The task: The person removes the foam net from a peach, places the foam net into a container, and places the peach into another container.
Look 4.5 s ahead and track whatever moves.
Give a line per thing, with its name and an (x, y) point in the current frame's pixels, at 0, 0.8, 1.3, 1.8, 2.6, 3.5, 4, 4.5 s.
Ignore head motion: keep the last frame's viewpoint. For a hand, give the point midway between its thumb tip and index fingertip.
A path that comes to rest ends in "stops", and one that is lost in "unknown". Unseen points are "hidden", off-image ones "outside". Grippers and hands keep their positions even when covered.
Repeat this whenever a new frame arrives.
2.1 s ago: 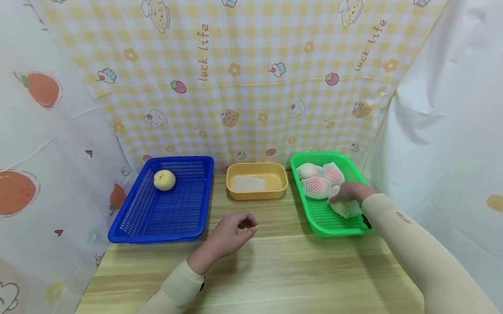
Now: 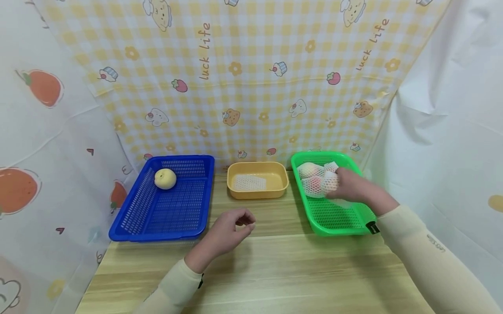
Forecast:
yellow peach with pink blush: (336, 186) (287, 199) (269, 205) (262, 212) (258, 223) (257, 227) stops
white foam net: (334, 185) (285, 199) (268, 205) (260, 212) (256, 223) (256, 227) (255, 228) (259, 228)
right hand: (328, 189) (282, 201) (264, 210) (256, 214) (253, 225) (251, 228) (250, 227) (264, 220)

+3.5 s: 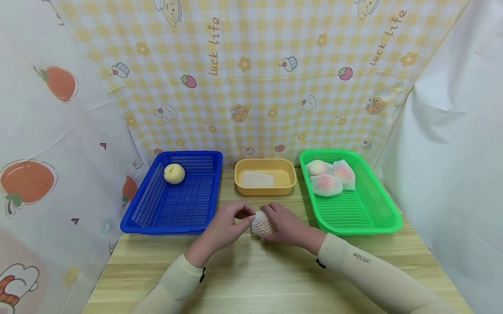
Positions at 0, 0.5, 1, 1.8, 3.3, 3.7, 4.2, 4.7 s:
white foam net: (263, 224) (262, 225) (266, 225) (267, 224) (268, 216) (268, 216) (266, 218) (263, 218)
right hand: (258, 225) (257, 224) (270, 217) (266, 224) (267, 218) (266, 219) (264, 221) (259, 222)

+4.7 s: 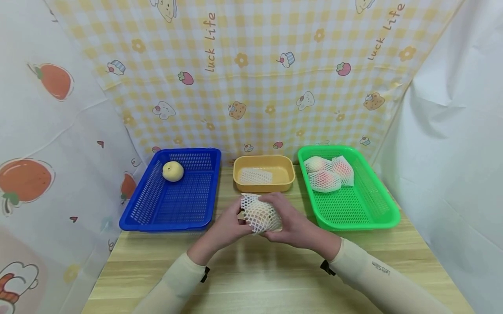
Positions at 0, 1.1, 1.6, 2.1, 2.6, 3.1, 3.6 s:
yellow peach with pink blush: (262, 216) (251, 213) (248, 211) (245, 209) (243, 208) stops
white foam net: (261, 215) (258, 212) (257, 211) (260, 211) (265, 207) (272, 182) (269, 164)
left hand: (253, 216) (249, 213) (247, 212) (248, 209) (246, 206) stops
right hand: (257, 219) (258, 217) (262, 219) (269, 219) (274, 211) (280, 183) (276, 164)

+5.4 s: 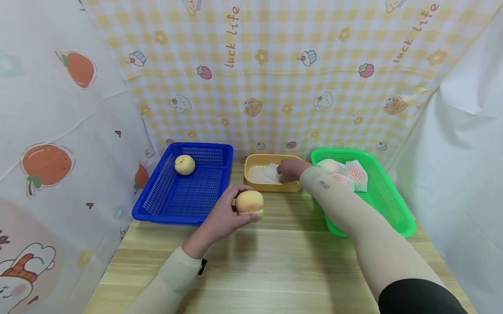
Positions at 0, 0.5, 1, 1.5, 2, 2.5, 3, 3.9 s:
white foam net: (273, 174) (274, 174) (275, 173) (278, 172) (284, 171) stops
right hand: (279, 178) (279, 178) (278, 175) (281, 172) (281, 169) (282, 177) (287, 196) (288, 206)

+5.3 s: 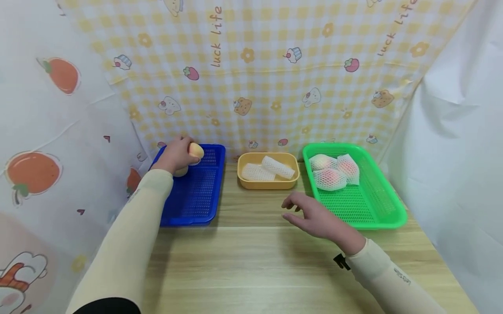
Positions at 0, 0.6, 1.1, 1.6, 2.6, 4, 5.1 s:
yellow peach with pink blush: (194, 153) (198, 160) (200, 164) (200, 167) stops
left hand: (193, 151) (196, 158) (196, 159) (198, 161) (208, 155) (237, 190) (260, 225)
right hand: (280, 214) (285, 218) (287, 221) (287, 223) (286, 224) (286, 225) (287, 219)

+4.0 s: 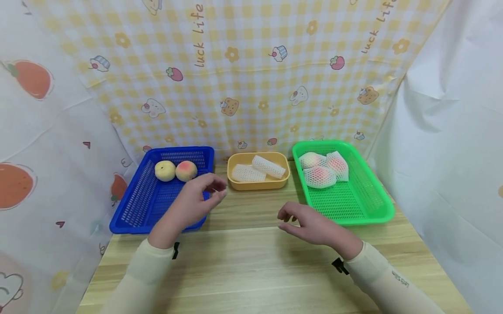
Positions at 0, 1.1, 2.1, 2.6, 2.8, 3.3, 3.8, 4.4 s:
left hand: (226, 193) (251, 227) (250, 227) (249, 226) stops
right hand: (276, 225) (278, 220) (311, 171) (311, 170) (310, 172) (310, 177) (311, 180) (313, 181)

